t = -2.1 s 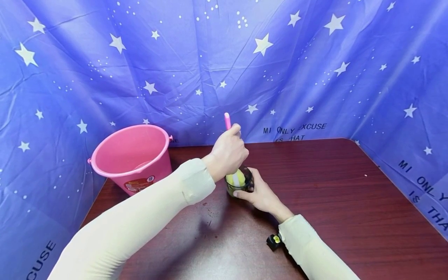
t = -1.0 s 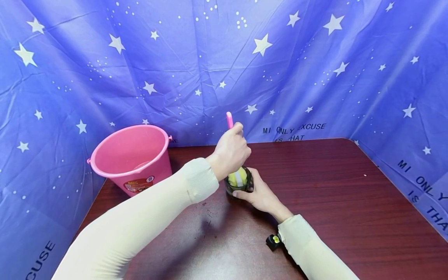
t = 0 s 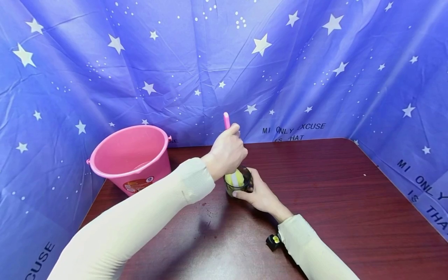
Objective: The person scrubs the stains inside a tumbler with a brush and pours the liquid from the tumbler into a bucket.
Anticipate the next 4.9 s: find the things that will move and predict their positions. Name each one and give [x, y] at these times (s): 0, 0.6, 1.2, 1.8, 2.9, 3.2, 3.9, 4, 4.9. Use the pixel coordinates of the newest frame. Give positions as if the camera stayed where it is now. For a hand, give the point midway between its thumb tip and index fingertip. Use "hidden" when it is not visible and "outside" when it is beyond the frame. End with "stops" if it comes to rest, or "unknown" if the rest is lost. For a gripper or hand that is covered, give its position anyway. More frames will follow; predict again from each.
pink-handled yellow sponge brush: [231, 158] [235, 158] [233, 158] [230, 157] [221, 159] [220, 159] [218, 160] [218, 160] [215, 162]
left hand: [241, 156] [243, 154] [241, 153] [238, 154] [230, 161] [229, 162] [228, 163] [227, 163] [223, 164]

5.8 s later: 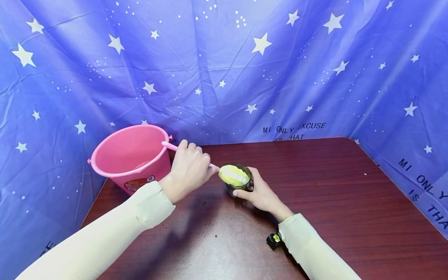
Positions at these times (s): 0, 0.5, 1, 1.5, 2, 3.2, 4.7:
pink-handled yellow sponge brush: [208, 164] [206, 166] [205, 167] [205, 167] [204, 167] [200, 171] [198, 179]
left hand: [214, 167] [212, 168] [210, 170] [210, 169] [209, 169] [203, 173] [198, 182]

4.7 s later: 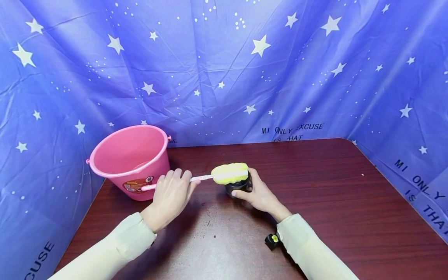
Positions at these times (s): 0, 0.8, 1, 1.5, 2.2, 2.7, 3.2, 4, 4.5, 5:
pink-handled yellow sponge brush: [197, 179] [197, 181] [197, 182] [197, 184] [197, 187] [193, 187] [187, 186] [180, 190] [177, 195] [176, 200]
left hand: [197, 182] [197, 187] [197, 188] [197, 191] [196, 194] [192, 195] [187, 194] [180, 197] [177, 203] [178, 207]

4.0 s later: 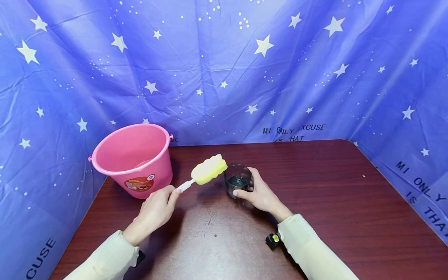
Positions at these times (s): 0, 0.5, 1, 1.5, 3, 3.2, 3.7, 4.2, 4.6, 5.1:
pink-handled yellow sponge brush: [181, 189] [179, 193] [178, 199] [178, 201] [180, 205] stops
left hand: [182, 196] [179, 202] [179, 206] [180, 208] [181, 213] [181, 212] [181, 211] [181, 213] [182, 213] [181, 209]

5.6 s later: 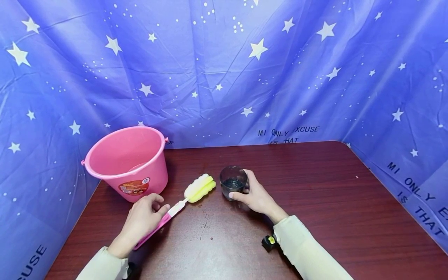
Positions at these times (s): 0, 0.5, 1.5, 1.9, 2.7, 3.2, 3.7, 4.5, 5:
left hand: [171, 205] [164, 202] [142, 195] [134, 192] [115, 186] [110, 181] [111, 174] stops

